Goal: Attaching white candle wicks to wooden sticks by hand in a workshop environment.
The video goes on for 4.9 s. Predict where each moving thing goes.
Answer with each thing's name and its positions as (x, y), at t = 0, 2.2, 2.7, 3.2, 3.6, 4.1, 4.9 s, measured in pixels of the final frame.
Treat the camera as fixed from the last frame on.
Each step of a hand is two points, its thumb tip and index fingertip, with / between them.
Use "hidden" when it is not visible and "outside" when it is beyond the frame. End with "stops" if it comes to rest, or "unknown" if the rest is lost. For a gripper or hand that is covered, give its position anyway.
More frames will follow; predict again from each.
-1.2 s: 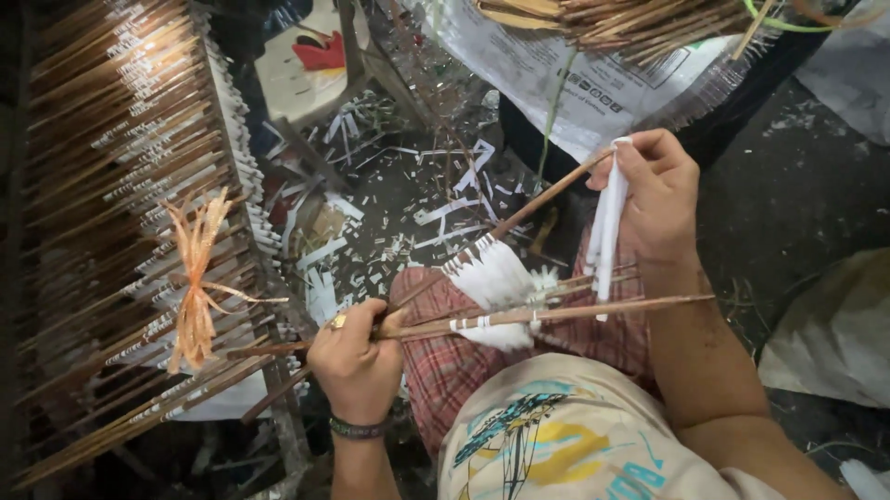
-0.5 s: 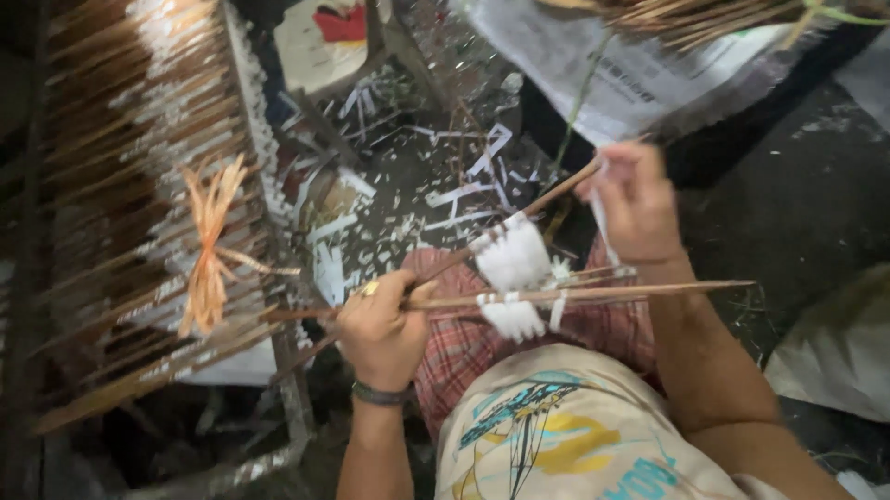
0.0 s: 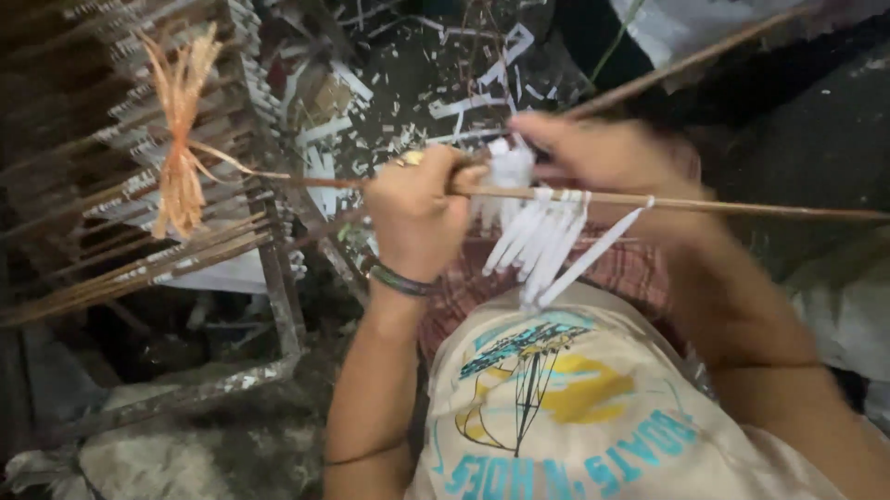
long brown wooden stick with wicks: (535, 128) hidden hidden (517, 99) (443, 150) (467, 105) (416, 118)
thin reddish wooden stick with wicks: (570, 197) (135, 276) hidden hidden hidden hidden hidden
grey-tipped wooden stick with wicks: hidden hidden (158, 272) (65, 366) (422, 274) (484, 190) (437, 161)
left hand: (483, 167)/(468, 166) (132, 293)/(125, 270) (163, 295)/(148, 291) outside (355, 223)/(292, 166) (423, 151)/(385, 135) (411, 144)/(368, 129)

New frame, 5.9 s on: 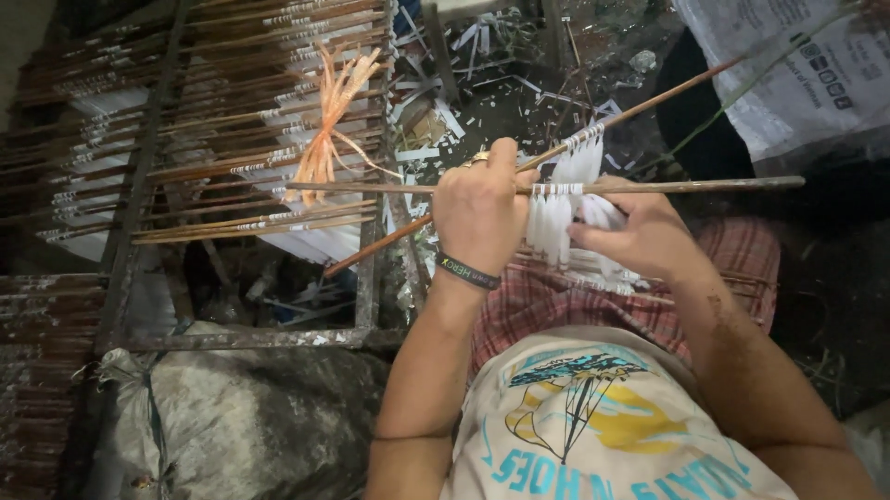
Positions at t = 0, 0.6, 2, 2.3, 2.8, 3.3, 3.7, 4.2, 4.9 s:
long brown wooden stick with wicks: (545, 157) (546, 166) (589, 180) (579, 190) (573, 173) (591, 180) (578, 180) (591, 186) (588, 167)
grey-tipped wooden stick with wicks: (548, 189) (553, 196) (577, 236) (563, 243) (555, 235) (569, 241) (562, 238) (575, 238) (574, 226)
small bunch of white wicks: hidden hidden hidden (631, 213) (649, 191) (646, 192) (647, 206) (657, 198) (654, 181)
left hand: (540, 176)/(513, 174) (545, 183)/(518, 179) (558, 207)/(532, 179) (547, 215)/(520, 188) (533, 203)/(504, 178) (543, 210)/(518, 185) (541, 211)/(516, 186) (563, 212)/(535, 184) (552, 202)/(522, 175)
right hand: (568, 238)/(587, 222) (558, 241)/(571, 212) (607, 191)/(612, 169) (634, 173)/(631, 168) (621, 211)/(627, 192) (600, 211)/(612, 184) (634, 175)/(632, 163) (618, 184)/(645, 157) (645, 175)/(658, 144)

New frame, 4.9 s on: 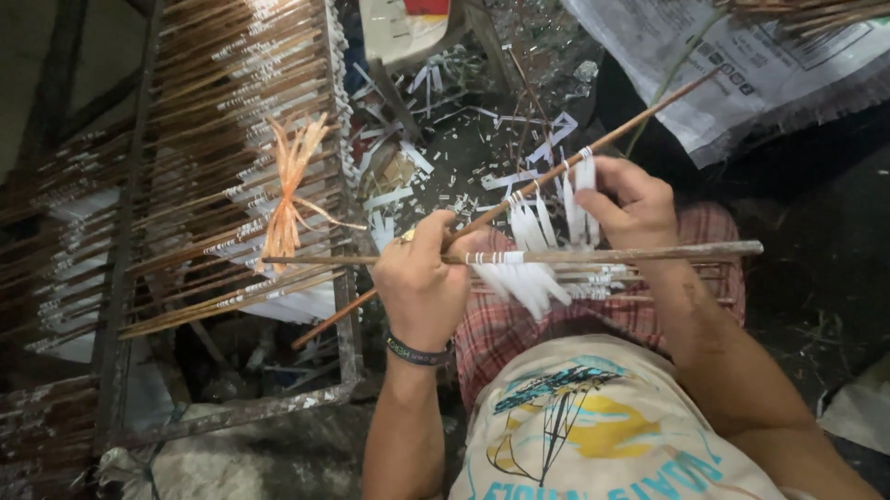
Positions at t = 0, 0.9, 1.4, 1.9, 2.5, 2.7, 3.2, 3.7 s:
long brown wooden stick with wicks: (512, 201) (522, 210) (534, 220) (505, 223) (449, 227) (446, 226) (471, 225) (477, 224)
grey-tipped wooden stick with wicks: (512, 257) (524, 265) (533, 276) (510, 280) (466, 251) (464, 251) (490, 245) (493, 247)
small bunch of white wicks: (584, 199) (579, 209) (601, 216) (651, 195) (638, 255) (639, 250) (557, 254) (530, 272)
small bunch of white wicks: hidden hidden hidden (512, 248) (483, 221) (481, 220) (496, 209) (518, 213)
left hand: (488, 238)/(454, 220) (498, 246)/(468, 230) (507, 257)/(478, 244) (463, 256)/(443, 248) (436, 240)/(424, 241) (436, 238)/(422, 244) (488, 237)/(460, 243) (465, 228)/(467, 247)
right hand: (575, 194)/(579, 165) (572, 183)/(588, 174) (607, 172)/(613, 175) (699, 112)/(706, 122) (639, 178)/(641, 179) (642, 180)/(644, 179) (560, 227)/(554, 217) (547, 237)/(550, 239)

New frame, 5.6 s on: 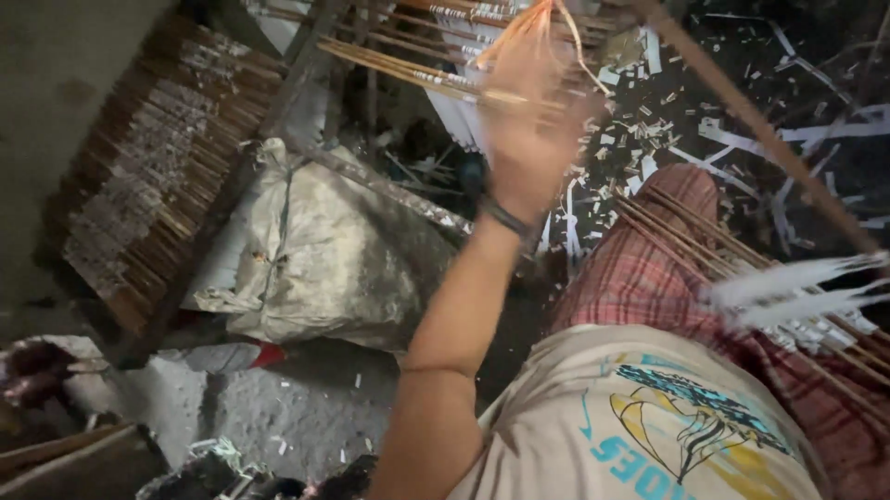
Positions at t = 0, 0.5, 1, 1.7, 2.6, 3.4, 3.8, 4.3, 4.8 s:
long brown wooden stick with wicks: hidden hidden (862, 152) outside outside outside outside (889, 169) outside
pale yellow wooden stick with wicks: hidden (443, 80) (352, 70) (763, 162) (797, 172) (775, 177) (778, 185) (772, 185) (769, 188)
small bunch of white wicks: hidden hidden (854, 230) outside outside outside outside outside outside
left hand: (557, 83)/(559, 45) (451, 91)/(451, 88) (425, 70)/(403, 93) (854, 190)/outside (861, 165)/outside (837, 176)/(864, 118) (833, 184)/(861, 129) (834, 189)/(849, 144) (837, 196)/(845, 161)

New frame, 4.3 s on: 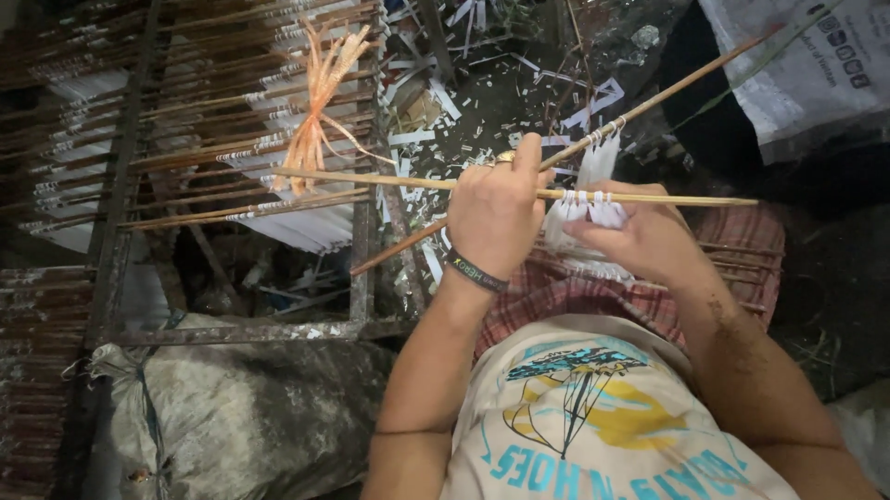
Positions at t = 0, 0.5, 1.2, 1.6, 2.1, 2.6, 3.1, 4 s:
long brown wooden stick with wicks: (567, 151) (572, 155) (610, 149) (616, 165) (598, 184) (481, 188) (488, 179) (497, 175)
pale yellow wooden stick with wicks: (515, 192) (515, 194) (531, 205) (559, 219) (548, 240) (444, 236) (454, 219) (455, 217)
small bunch of white wicks: (597, 162) (589, 170) (606, 180) (619, 188) (660, 193) (723, 199) (677, 234) (642, 223)
left hand: (551, 176)/(535, 147) (556, 179)/(540, 158) (562, 185)/(548, 147) (581, 199)/(564, 163) (569, 221)/(553, 185) (464, 216)/(451, 187) (494, 195)/(465, 172) (508, 189)/(478, 161)
right hand: (569, 235)/(576, 210) (569, 235)/(574, 215) (647, 162)/(655, 150) (611, 171)/(639, 163) (716, 131)/(717, 144) (753, 120)/(768, 127) (679, 166)/(678, 168) (652, 182)/(694, 131)

